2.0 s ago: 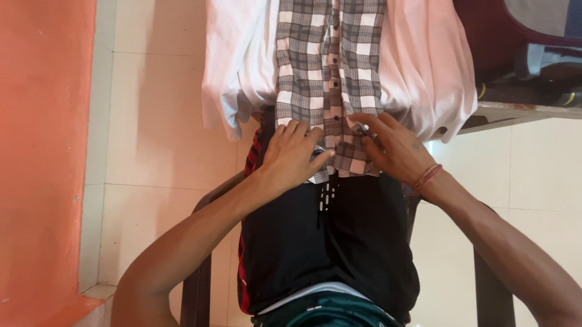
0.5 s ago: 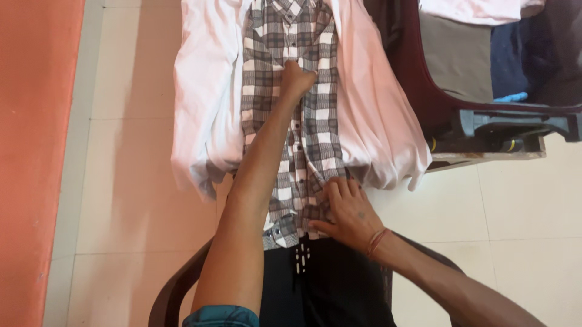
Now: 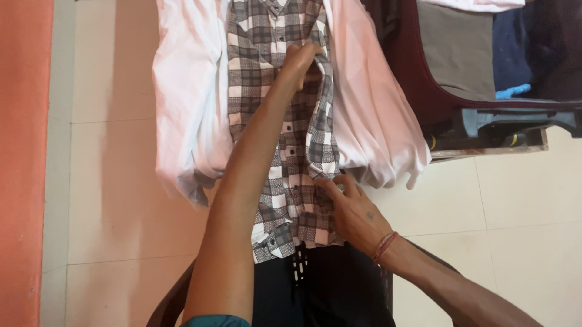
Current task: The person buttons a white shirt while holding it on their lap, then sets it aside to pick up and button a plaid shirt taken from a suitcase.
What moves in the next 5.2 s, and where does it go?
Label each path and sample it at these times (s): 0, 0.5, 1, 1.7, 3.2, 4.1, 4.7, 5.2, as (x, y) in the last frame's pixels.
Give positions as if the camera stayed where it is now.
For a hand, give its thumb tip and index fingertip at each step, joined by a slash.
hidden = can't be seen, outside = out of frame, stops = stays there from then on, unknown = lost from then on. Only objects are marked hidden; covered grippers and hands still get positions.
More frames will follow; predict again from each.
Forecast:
grey and white plaid shirt: (289, 123) (303, 117) (297, 118) (299, 122) (299, 137) (295, 145) (292, 151) (291, 153)
left hand: (321, 52)/(318, 54) (355, 50)/(347, 44) (327, 159)/(322, 136) (306, 225)/(289, 191) (310, 219)/(285, 184) (302, 234)/(300, 225) stops
right hand: (336, 212)/(319, 178) (360, 206)/(371, 185) (350, 206)/(365, 191) (323, 224)/(334, 202) (327, 230)/(328, 198) (320, 232)/(327, 210) (311, 233)/(316, 219) (314, 235)/(315, 222)

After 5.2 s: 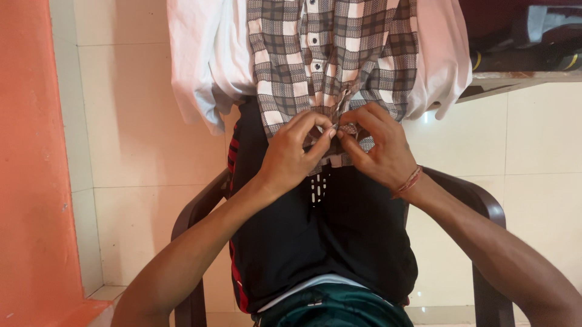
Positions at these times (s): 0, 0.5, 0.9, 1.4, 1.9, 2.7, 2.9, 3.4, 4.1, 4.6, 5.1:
grey and white plaid shirt: (326, 38) (326, 40) (327, 40) (327, 41) (327, 44) (327, 42) (326, 39) (330, 35) (327, 28) (327, 18) outside
left hand: (332, 133)/(327, 126) (332, 133)/(327, 132) (332, 133)/(328, 128) (331, 133)/(330, 114) (328, 132)/(328, 113) (323, 130)/(324, 120) (329, 136)/(331, 127) (332, 135)/(331, 122) (316, 46)/(317, 56) outside outside
right hand: (343, 136)/(345, 122) (344, 134)/(343, 121) (343, 135)/(343, 123) (340, 136)/(338, 124) (338, 138)/(339, 128) (340, 136)/(357, 128) (349, 133)/(359, 115) (351, 143)/(350, 128) (354, 135)/(360, 119) (374, 119)/(382, 102) (444, 91)/(466, 68)

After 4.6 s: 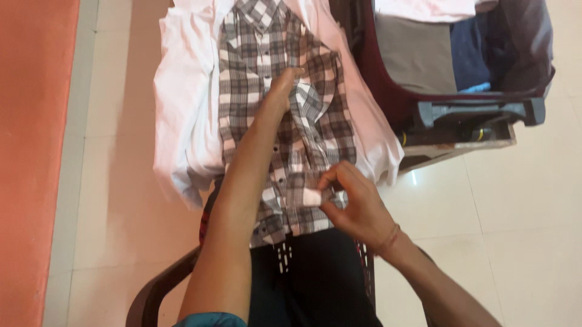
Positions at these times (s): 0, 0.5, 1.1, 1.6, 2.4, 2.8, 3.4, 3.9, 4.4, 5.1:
grey and white plaid shirt: (286, 118) (287, 103) (289, 98) (284, 99) (279, 107) (274, 109) (273, 114) (271, 119) (265, 116) (267, 112)
left hand: (301, 69)/(302, 76) (299, 33)/(297, 35) (329, 12)/(325, 2) (344, 49)/(328, 26) (258, 224)/(261, 198) (257, 225)/(260, 201) (247, 193)/(231, 176) (241, 189)/(236, 187) (227, 192)/(225, 192) (257, 233)/(262, 204)
right hand: (321, 200)/(324, 187) (368, 178)/(379, 161) (403, 176)/(399, 167) (364, 176)/(364, 146) (289, 232)/(284, 203) (276, 232)/(277, 203) (277, 248)/(272, 200) (276, 219)/(273, 208) (258, 225)/(254, 216) (268, 189)/(271, 202)

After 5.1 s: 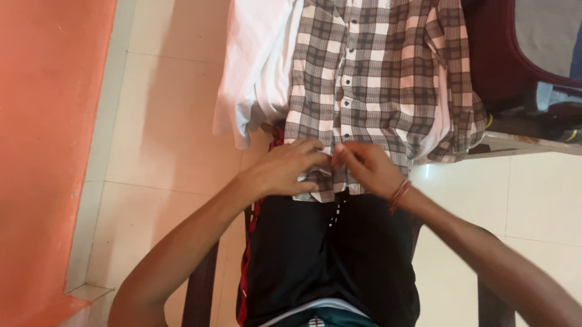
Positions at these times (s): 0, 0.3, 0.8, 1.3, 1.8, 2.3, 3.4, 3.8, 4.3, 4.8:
grey and white plaid shirt: (358, 59) (357, 57) (356, 53) (354, 48) (341, 48) (342, 52) (351, 70) (350, 92) (350, 98) (346, 105)
left hand: (315, 189)/(325, 161) (322, 186)/(331, 168) (320, 168)/(320, 154) (293, 147)/(290, 138) (249, 155)/(244, 151) (239, 162)/(232, 163) (312, 189)/(317, 160) (308, 199)/(306, 168) (294, 201)/(295, 179) (297, 206)/(293, 182)
right hand: (337, 147)/(333, 161) (346, 80)/(346, 86) (337, 31)/(350, 32) (324, 4)/(331, 13) outside/(286, 3) (261, 6)/(263, 11) (351, 172)/(345, 162) (337, 193)/(333, 174) (317, 223)/(321, 185) (322, 208)/(323, 198)

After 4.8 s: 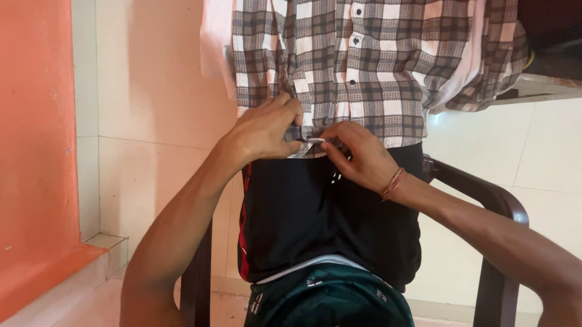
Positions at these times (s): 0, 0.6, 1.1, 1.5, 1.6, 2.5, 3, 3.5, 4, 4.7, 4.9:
grey and white plaid shirt: (353, 22) (348, 27) (350, 28) (350, 32) (349, 34) (354, 35) (354, 30) (358, 16) outside outside outside
left hand: (297, 148)/(292, 121) (324, 119)/(287, 76) (322, 106)/(276, 60) (319, 106)/(284, 52) (320, 106)/(285, 52) (328, 83)/(329, 76) (330, 77)/(314, 54) (332, 80)/(318, 54) (331, 79)/(317, 52) (322, 70)/(329, 81) (324, 78)/(322, 88)
right hand: (324, 147)/(325, 137) (340, 123)/(340, 113) (333, 117)/(337, 95) (327, 111)/(326, 90) (331, 105)/(330, 90) (339, 86)/(341, 78) (340, 78)/(341, 71) (343, 76)/(343, 72) (344, 77)/(341, 74) (342, 88)/(341, 79) (327, 119)/(321, 104)

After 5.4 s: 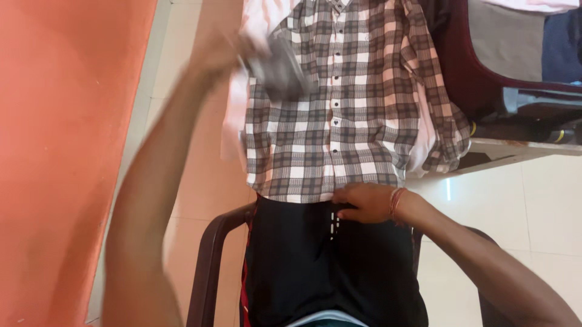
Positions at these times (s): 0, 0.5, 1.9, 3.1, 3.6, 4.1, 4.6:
left hand: (255, 64)/(255, 63) (190, 22)/(192, 20) (332, 150)/(323, 162) (334, 147)/(335, 151) stops
right hand: (337, 214)/(330, 200) (340, 208)/(335, 192) (347, 155)/(346, 143) (341, 151)/(344, 146) (342, 150)/(346, 147) stops

